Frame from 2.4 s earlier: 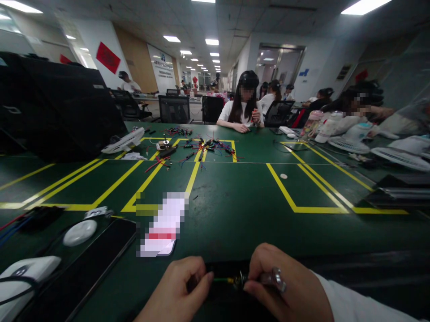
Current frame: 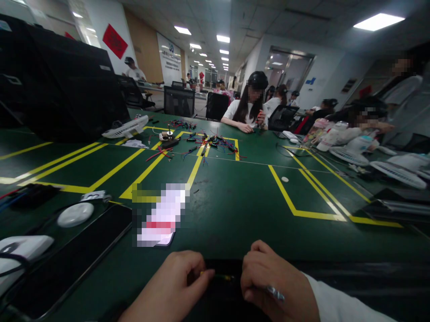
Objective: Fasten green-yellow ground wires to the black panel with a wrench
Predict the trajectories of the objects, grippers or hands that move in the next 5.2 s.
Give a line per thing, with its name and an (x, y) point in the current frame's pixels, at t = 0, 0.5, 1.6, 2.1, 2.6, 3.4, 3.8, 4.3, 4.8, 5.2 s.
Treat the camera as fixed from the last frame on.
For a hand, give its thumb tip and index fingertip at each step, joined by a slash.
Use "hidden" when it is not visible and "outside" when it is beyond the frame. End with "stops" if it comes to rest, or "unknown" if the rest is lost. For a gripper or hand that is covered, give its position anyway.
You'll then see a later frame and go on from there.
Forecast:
silver open-end wrench: (270, 290) (269, 270) (272, 276) (266, 285) (267, 278) (271, 271) (264, 283) (274, 267) (261, 284) (264, 285)
right hand: (244, 290)/(249, 301) (251, 275)/(255, 280) (252, 281)/(257, 286) (245, 295)/(249, 297) (247, 286)/(253, 292) (253, 274)/(256, 282) (238, 292)/(247, 293) (256, 263)/(260, 278) (243, 299)/(252, 298) (232, 295)/(238, 295)

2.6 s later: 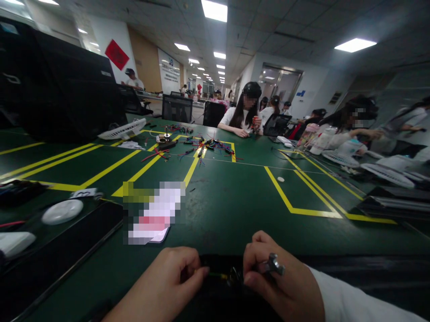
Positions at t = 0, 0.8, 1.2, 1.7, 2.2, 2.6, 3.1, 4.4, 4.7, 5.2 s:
silver open-end wrench: (265, 267) (269, 257) (262, 272) (272, 254) (259, 272) (262, 273) (267, 269) (265, 272) (268, 264) (264, 276)
right hand: (244, 276)/(252, 283) (250, 260)/(254, 272) (236, 282)/(245, 285) (254, 251)/(258, 267) (240, 284)/(250, 289) (229, 283)/(236, 288) (245, 285)/(253, 286) (242, 278)/(244, 293) (247, 273)/(254, 280) (240, 289)/(246, 291)

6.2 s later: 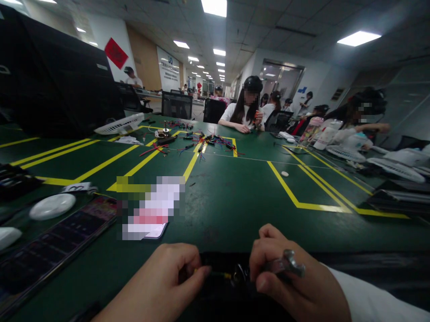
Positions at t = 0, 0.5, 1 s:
left hand: (205, 268)/(189, 286) (203, 268)/(191, 289) (198, 275)/(198, 285)
right hand: (255, 282)/(258, 286) (247, 283)/(251, 294) (247, 280)/(255, 293)

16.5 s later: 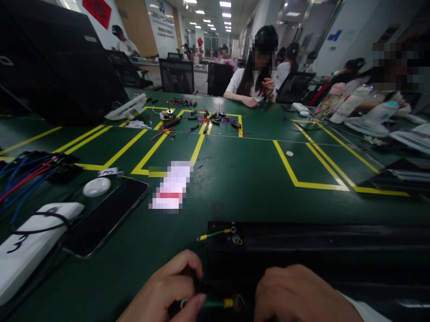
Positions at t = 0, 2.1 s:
right hand: (251, 316)/outside outside/(251, 321)

